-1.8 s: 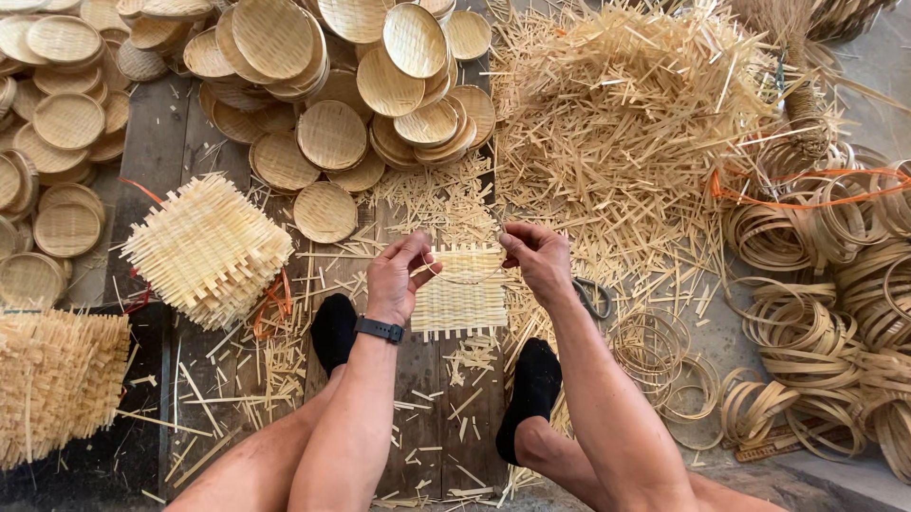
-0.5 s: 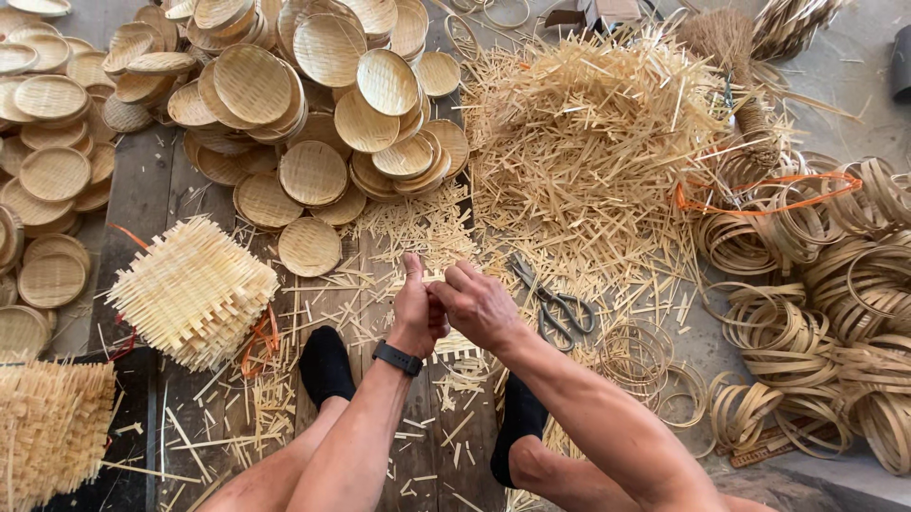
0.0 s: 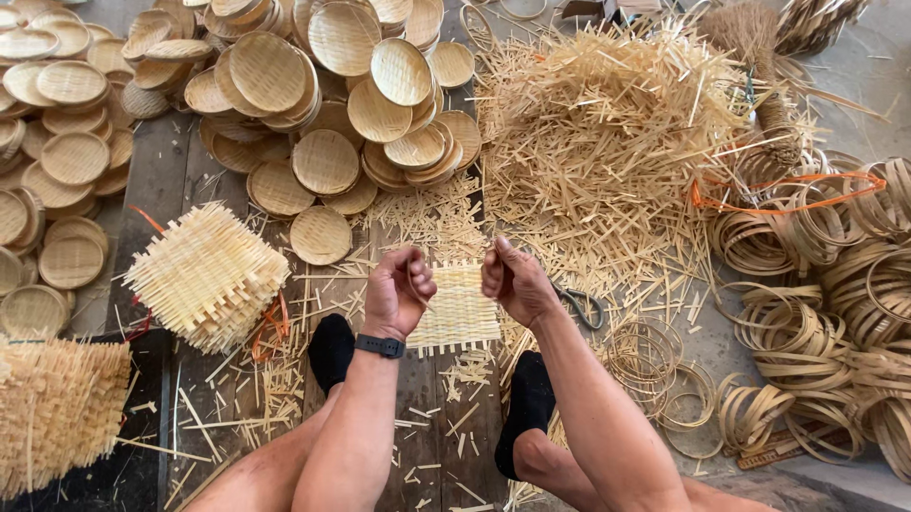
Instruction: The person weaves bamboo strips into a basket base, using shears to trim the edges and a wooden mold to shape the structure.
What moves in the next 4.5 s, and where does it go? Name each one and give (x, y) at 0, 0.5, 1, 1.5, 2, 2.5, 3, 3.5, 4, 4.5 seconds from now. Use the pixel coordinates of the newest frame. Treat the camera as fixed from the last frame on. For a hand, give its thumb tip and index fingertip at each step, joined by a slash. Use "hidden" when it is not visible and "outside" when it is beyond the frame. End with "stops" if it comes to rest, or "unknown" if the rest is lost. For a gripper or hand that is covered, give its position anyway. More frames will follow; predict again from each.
woven bamboo mat: (455, 306) (455, 306) (455, 306) (455, 306) (455, 306) (455, 306) (459, 299) (457, 298) (458, 300) (473, 299)
thin bamboo ring: (455, 282) (454, 296) (457, 294) (454, 321) stops
left hand: (404, 244)/(413, 257) (421, 252)/(415, 273) (416, 277)/(414, 280) (425, 322)/(417, 319) (425, 317)/(418, 315) (424, 325)/(419, 318) (461, 292)/(457, 282) (455, 287)/(450, 300) (459, 302)/(453, 289) (468, 356)/(472, 330)
right hand: (498, 238)/(489, 265) (482, 241)/(505, 271) (484, 278)/(492, 272) (484, 316)/(489, 309) (484, 313)/(487, 309) (483, 316)/(486, 311) (457, 344)/(456, 368) (477, 296)/(484, 307) (504, 271)/(510, 286) (568, 341)/(581, 326)

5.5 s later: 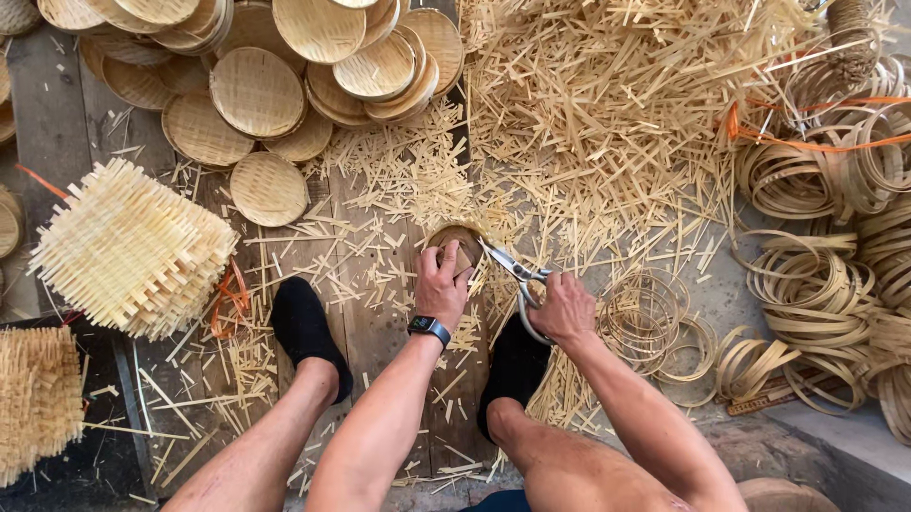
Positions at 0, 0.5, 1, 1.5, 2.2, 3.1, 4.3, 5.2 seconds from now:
metal shears: (522, 277) (530, 262) (523, 260) (515, 258) (516, 254) (510, 254) (562, 222) (559, 236)
round wooden mold with handle: (455, 250) (455, 253) (454, 259) (460, 264) (456, 259) (451, 260) (454, 267) (462, 283)
woven bamboo mat: (458, 245) (458, 247) (457, 253) (460, 259) (456, 255) (451, 256) (455, 265) (462, 284)
thin bamboo ring: (455, 252) (455, 254) (454, 260) (460, 265) (456, 260) (451, 262) (454, 267) (462, 284)
left hand: (469, 270)/(455, 239) (459, 275)/(461, 241) (471, 276)/(443, 237) (458, 279)/(467, 249) (463, 280)/(462, 251) (446, 284)/(462, 252) (433, 241)/(425, 229) (440, 292)/(429, 280)
right hand: (530, 296)/(551, 291) (557, 265)/(568, 264) (543, 272)/(563, 256) (541, 268)/(558, 254) (528, 269)/(552, 249) (531, 268)/(550, 253) (546, 258)/(555, 244) (492, 287)/(493, 291)

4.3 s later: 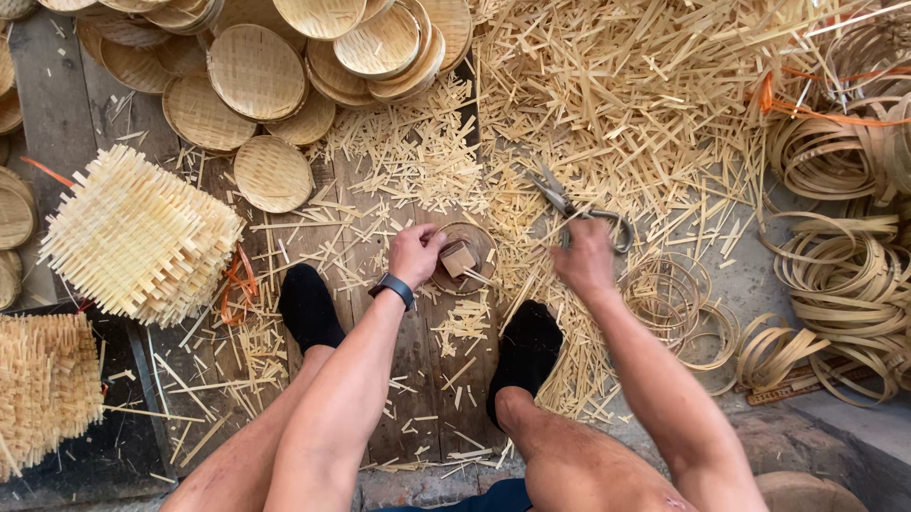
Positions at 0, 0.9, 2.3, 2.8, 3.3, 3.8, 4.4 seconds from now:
round wooden mold with handle: (461, 259) (469, 275) (485, 282) (439, 269) (441, 268) (444, 263) (455, 263)
woven bamboo mat: (461, 257) (469, 277) hidden hidden hidden hidden hidden
thin bamboo ring: (461, 259) (469, 277) hidden hidden hidden hidden hidden
woven bamboo mat: (139, 230) (139, 230) (139, 230) (139, 230) (132, 237) (124, 198) (239, 182)
woven bamboo mat: hidden hidden hidden hidden hidden (141, 210) (289, 222)
left hand: (439, 233)/(432, 221) (446, 285)/(436, 273) (271, 137)/(305, 167) (384, 253)/(362, 235) (103, 288)/(98, 293) (61, 230)/(57, 229) (181, 216)/(172, 226)
right hand: (555, 250)/(565, 235) (499, 280)/(501, 284) (500, 285)/(490, 296) (459, 278)/(455, 276) (464, 284)/(464, 296) (463, 282)/(464, 292) (476, 282)/(475, 291)

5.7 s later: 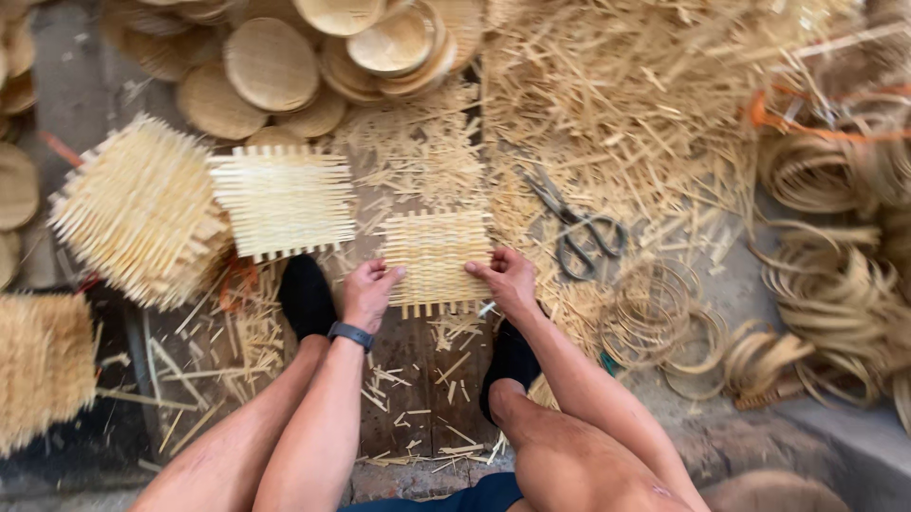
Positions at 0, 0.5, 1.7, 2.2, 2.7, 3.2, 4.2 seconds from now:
thin bamboo ring: hidden (669, 309) (497, 363) (445, 274) (443, 295) (445, 266) (451, 276)
left hand: (401, 269)/(389, 261) (379, 257)/(362, 248) (439, 236)/(454, 306) (369, 233)/(404, 236) (411, 247)/(401, 273) (408, 259)/(408, 257) (417, 271)/(409, 264)
right hand: (468, 265)/(479, 256) (701, 301)/(713, 305) (479, 317)/(471, 303) (485, 238)/(472, 245) (472, 244)/(488, 283) (482, 261)/(487, 257) (486, 268)/(490, 263)

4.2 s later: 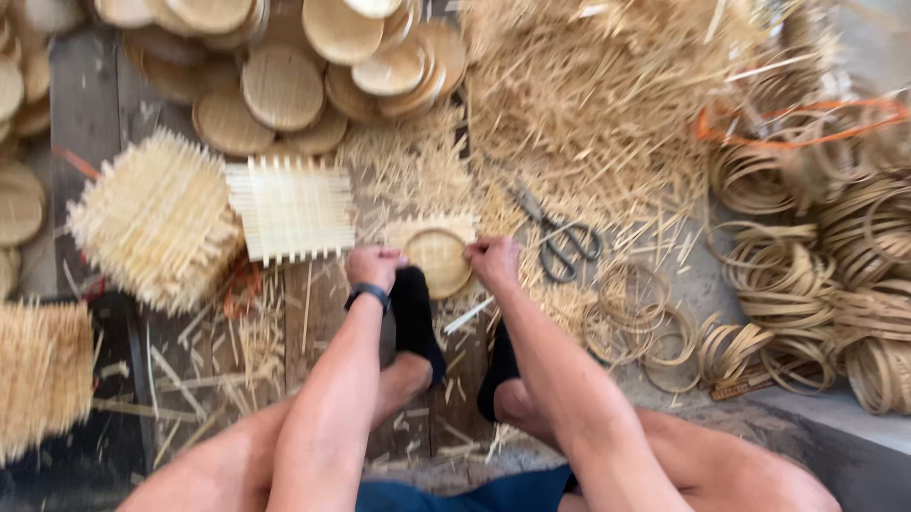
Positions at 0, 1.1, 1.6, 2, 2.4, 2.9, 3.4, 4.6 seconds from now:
metal shears: (555, 235) (555, 235) (555, 235) (555, 235) (555, 235) (544, 223) (526, 252) (511, 239)
round wooden mold with handle: hidden hidden hidden hidden (436, 226) (443, 242) (443, 237) (451, 239)
woven bamboo mat: (434, 252) (462, 249) (451, 256) (451, 251) (451, 228) stops
thin bamboo ring: (436, 262) (455, 253) (447, 258) (448, 257) (440, 228) (443, 242) (443, 237) (451, 240)
left hand: (403, 260)/(395, 254) (457, 218)/(459, 210) (448, 218)/(443, 222) (448, 215)/(446, 217) (433, 251)/(431, 245) (454, 257)/(441, 217) (452, 254)/(440, 219) (457, 261)/(452, 228)
right hand: (468, 251)/(471, 247) (448, 278)/(449, 292) (475, 233)/(482, 240) (471, 229)/(475, 237) (628, 223)/(634, 222) (560, 261)/(573, 227) (530, 273)/(549, 262) (542, 246)/(546, 241)

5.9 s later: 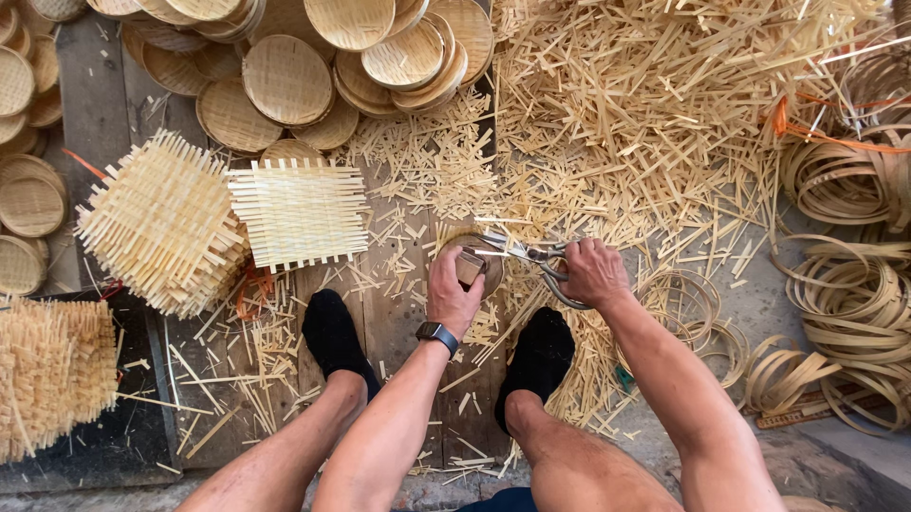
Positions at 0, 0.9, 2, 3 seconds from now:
metal shears: (532, 256) (535, 255) (581, 235) (581, 235)
round wooden mold with handle: (468, 265) (467, 262) (475, 282) (476, 276)
woven bamboo mat: (470, 259) (467, 257) (475, 282) (476, 279)
thin bamboo ring: (468, 265) (467, 264) (475, 282) (476, 280)
left hand: (480, 275)/(458, 244) (483, 286)/(488, 249) (464, 262)/(457, 248) (452, 289)/(457, 289)
right hand: (561, 266)/(579, 258) (546, 265)/(573, 250) (502, 269)/(502, 266) (502, 292)/(502, 296)

